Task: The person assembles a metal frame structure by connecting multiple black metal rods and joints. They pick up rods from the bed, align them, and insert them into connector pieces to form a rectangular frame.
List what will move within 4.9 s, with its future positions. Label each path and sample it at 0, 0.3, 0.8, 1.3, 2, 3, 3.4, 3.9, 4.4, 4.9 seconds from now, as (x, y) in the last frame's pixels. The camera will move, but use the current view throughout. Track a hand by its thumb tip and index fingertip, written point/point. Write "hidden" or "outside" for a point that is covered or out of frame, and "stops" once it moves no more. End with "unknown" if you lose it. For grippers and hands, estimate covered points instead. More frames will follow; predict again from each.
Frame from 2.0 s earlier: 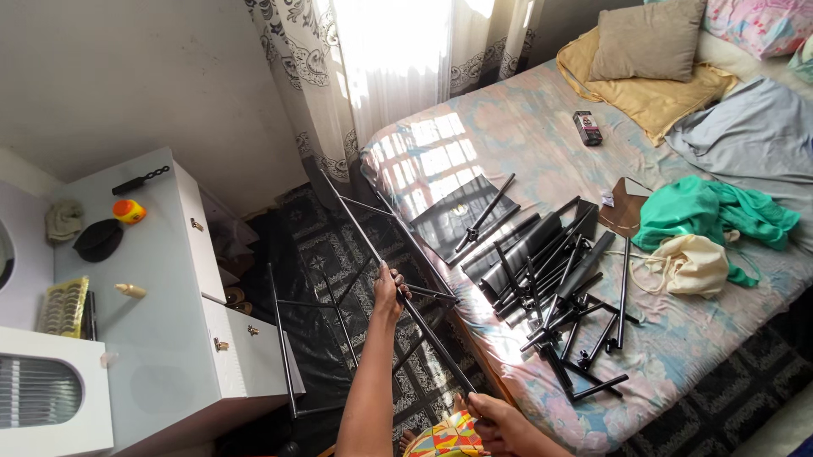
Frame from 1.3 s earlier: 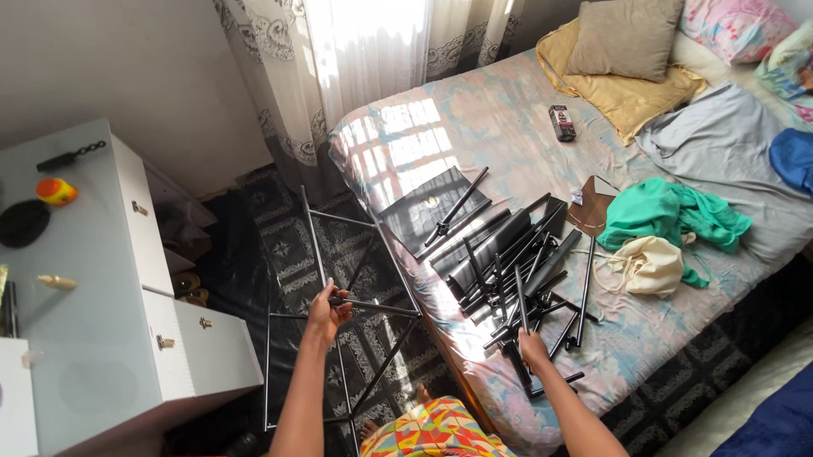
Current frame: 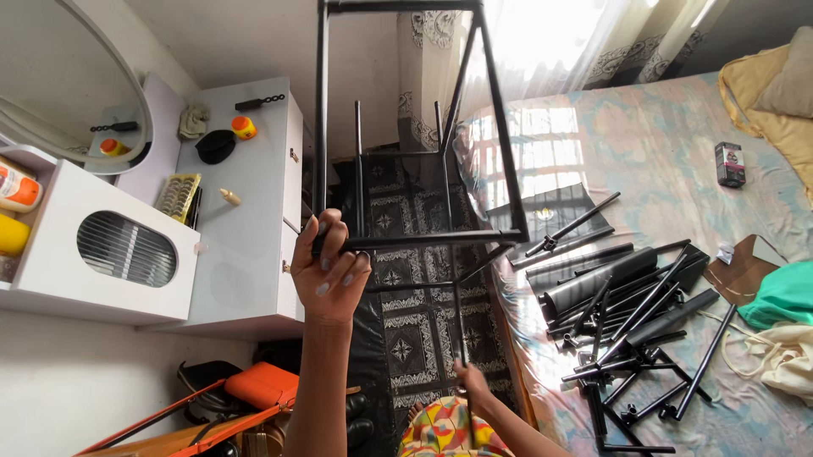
black metal rod frame: (413, 216) (414, 209) (439, 232) (458, 264) (457, 253) (436, 245) (437, 264) (432, 268) (449, 293) (458, 287)
black metal rod: (462, 349) (526, 344) (548, 353) (495, 346) (478, 344) (585, 375) hidden hidden hidden hidden
black rod with end connector: hidden hidden (434, 280) (512, 286) (501, 271) (478, 272) (482, 299) (497, 294) (494, 307) (507, 308)
left hand: (307, 220)/(320, 232) (316, 239)/(330, 246) (339, 298)/(349, 295) (430, 265)/(445, 271) (422, 249)/(437, 261) (410, 246)/(423, 260) (415, 270)/(428, 284) (412, 285)/(432, 288) (405, 284)/(420, 294) (404, 260)/(410, 272)
right hand: (451, 352)/(449, 366) (520, 346)/(522, 356) (542, 364)/(540, 375) (507, 387)/(510, 393) (503, 391)/(499, 414) (569, 369)/(577, 363) (584, 303)/(580, 304) (454, 310)/(463, 310) (438, 322)/(438, 322) (461, 321)/(464, 325)

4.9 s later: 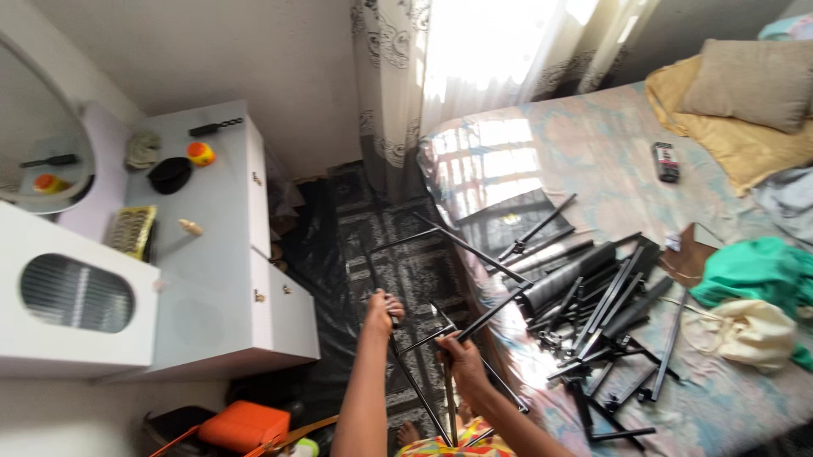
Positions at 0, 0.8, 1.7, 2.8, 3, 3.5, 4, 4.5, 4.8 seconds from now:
black metal rod frame: (438, 298) (413, 311) (396, 330) (403, 323) (402, 321) (395, 320) (405, 316) (422, 309) (390, 313)
black rod with end connector: (489, 314) (457, 351) (454, 339) (464, 338) (463, 335) (455, 404) (444, 358) (457, 314) (465, 284)
left hand: (381, 277)/(389, 289) (393, 325)/(372, 334) (419, 279)/(430, 291) (432, 286)/(439, 292) (430, 286)/(438, 292) (374, 260)/(389, 269) (407, 252)/(409, 261) (396, 350)/(406, 352) (391, 316)/(394, 332)
right hand: (446, 332)/(449, 335) (512, 312)/(486, 331) (459, 328)/(457, 350) (469, 329)/(463, 349) (469, 329)/(464, 349) (486, 340)/(481, 366) (489, 313)/(491, 336) (521, 296)/(519, 310) (525, 283)/(514, 286)

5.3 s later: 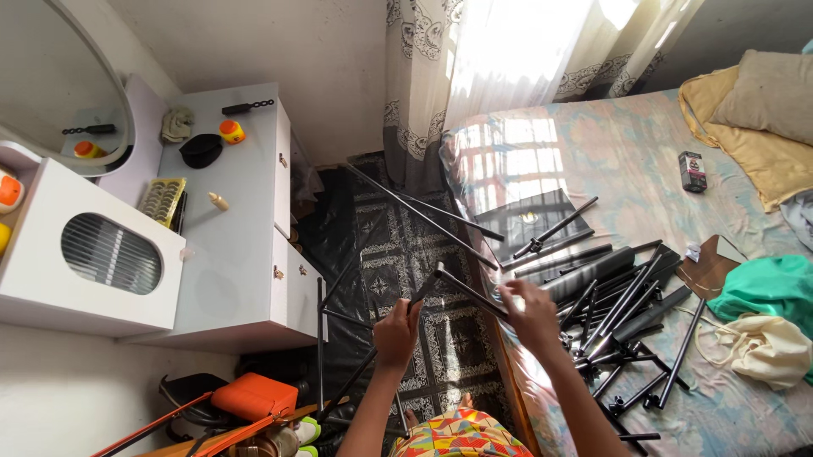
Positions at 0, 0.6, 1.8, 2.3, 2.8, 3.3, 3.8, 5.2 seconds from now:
black metal rod frame: (394, 286) (402, 291) (401, 296) (405, 292) (415, 284) (418, 282) (420, 294) (433, 234)
black rod with end connector: (476, 297) (456, 296) (432, 266) (607, 241) (562, 297) hidden hidden hidden
left hand: (419, 304)/(411, 312) (433, 322)/(420, 335) (467, 334)/(453, 338) (411, 318)/(406, 320) (409, 315)/(400, 325) (413, 319)/(402, 329) (422, 339)/(410, 350) (403, 295)/(387, 275)
right hand: (500, 290)/(505, 287) (446, 289)/(447, 284) (458, 323)/(459, 311) (569, 232)/(575, 240) (547, 315)/(540, 319) (610, 328)/(617, 321) (501, 306)/(501, 312) (467, 294)/(473, 307)

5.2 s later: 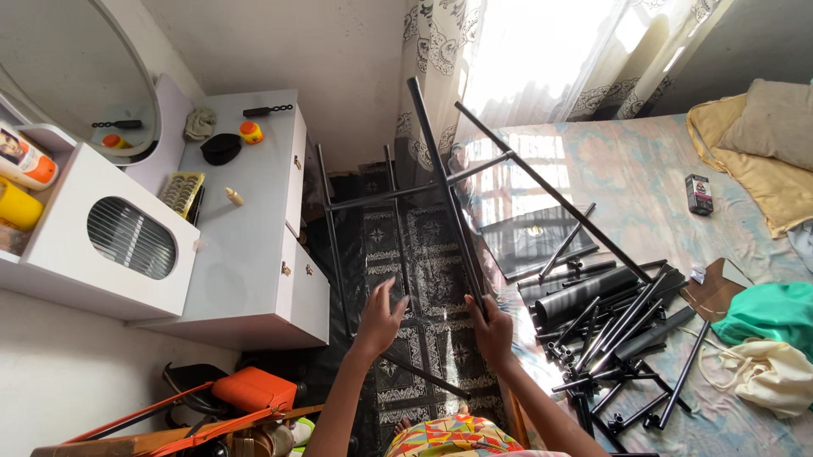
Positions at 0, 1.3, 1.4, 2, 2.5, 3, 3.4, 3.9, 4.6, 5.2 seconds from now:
black metal rod frame: (438, 241) (404, 302) (398, 300) (395, 310) (399, 310) (383, 308) (377, 296) (410, 316) (409, 346) (420, 340)
black metal rod: (473, 273) (461, 309) (464, 327) (458, 339) (460, 338) (488, 366) (552, 352) hidden hidden hidden
black metal rod: (427, 129) (378, 193) (381, 197) (386, 221) (387, 225) (339, 217) (377, 235) (404, 256) (453, 277) (468, 270)
left hand: (406, 299)/(392, 279) (378, 226)/(391, 227) (398, 216)/(411, 246) (401, 231)/(405, 267) (403, 236)/(407, 271) (360, 218)/(379, 247) (412, 257)/(415, 275) (438, 284)/(436, 295) (465, 320)/(452, 317) (471, 311)/(457, 304)
right hand: (469, 302)/(474, 316) (460, 310)/(454, 323) (465, 318)/(451, 334) (455, 343)/(460, 357) (462, 349)/(469, 365) (494, 379)/(497, 373) (539, 343)/(549, 336) (529, 297)/(521, 296) (458, 242)/(451, 262) (479, 236)/(473, 258)

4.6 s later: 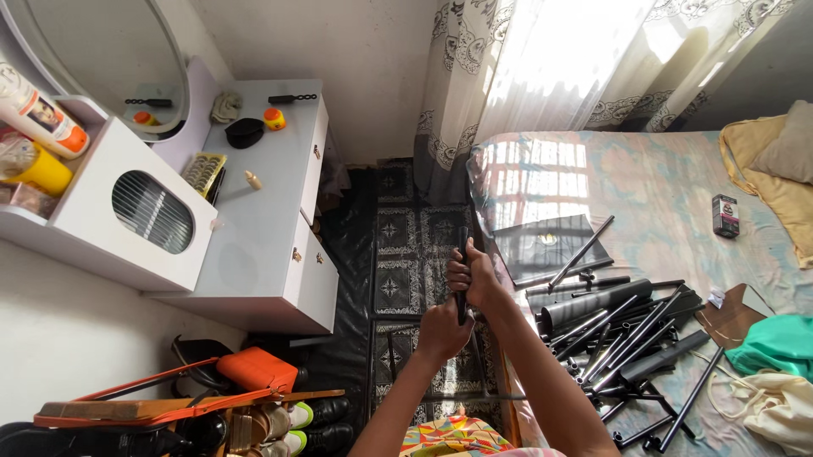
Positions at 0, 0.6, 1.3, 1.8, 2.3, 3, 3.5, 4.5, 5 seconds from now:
black metal rod frame: (413, 336) (425, 332) (435, 330) (461, 314) (445, 316) (417, 306) (461, 295) (554, 222) (518, 210)
black metal rod: (462, 273) (478, 267) (574, 328) hidden hidden hidden hidden hidden hidden
small black connector: hidden hidden hidden hidden (474, 331) (569, 340) hidden hidden hidden
left hand: (470, 316)/(458, 312) (478, 307)/(464, 300) (478, 331)/(468, 325) (479, 338)/(504, 299) (472, 332)/(462, 335) (448, 300)/(433, 313) (462, 267)/(444, 283) (392, 344)/(389, 309) (404, 308)/(402, 297)
right hand: (471, 238)/(461, 258) (492, 235)/(484, 256) (547, 322)/(546, 321) (568, 302)/(558, 299) (479, 338)/(483, 336) (583, 324)/(576, 330) (609, 339)/(595, 344) (627, 301)/(604, 318) (570, 308)/(559, 325)

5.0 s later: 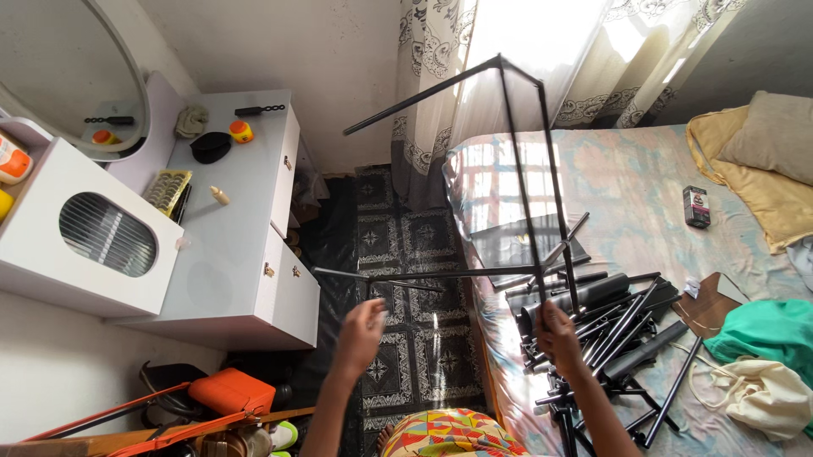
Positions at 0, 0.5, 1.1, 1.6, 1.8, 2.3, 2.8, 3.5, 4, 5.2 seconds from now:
black metal rod frame: (495, 209) (435, 224) (457, 238) (424, 242) (445, 238) (420, 242) (401, 260) (461, 263) (462, 279) (406, 265)
left hand: (383, 313)/(381, 301) (432, 249)/(450, 274) (432, 273)/(446, 293) (453, 300)/(459, 317) (445, 306)/(444, 329) (426, 307)/(431, 324) (408, 307)/(415, 324) (400, 336)/(398, 358) (402, 347)/(412, 338) (366, 237)/(365, 270)
right hand: (550, 306)/(540, 324) (468, 338)/(464, 350) (527, 280)/(501, 283) (536, 258)/(514, 275) (564, 243)/(546, 264) (510, 268)/(493, 276) (529, 265)/(539, 258) (518, 264)/(554, 253) (558, 211)/(546, 208) (466, 309)/(460, 301)

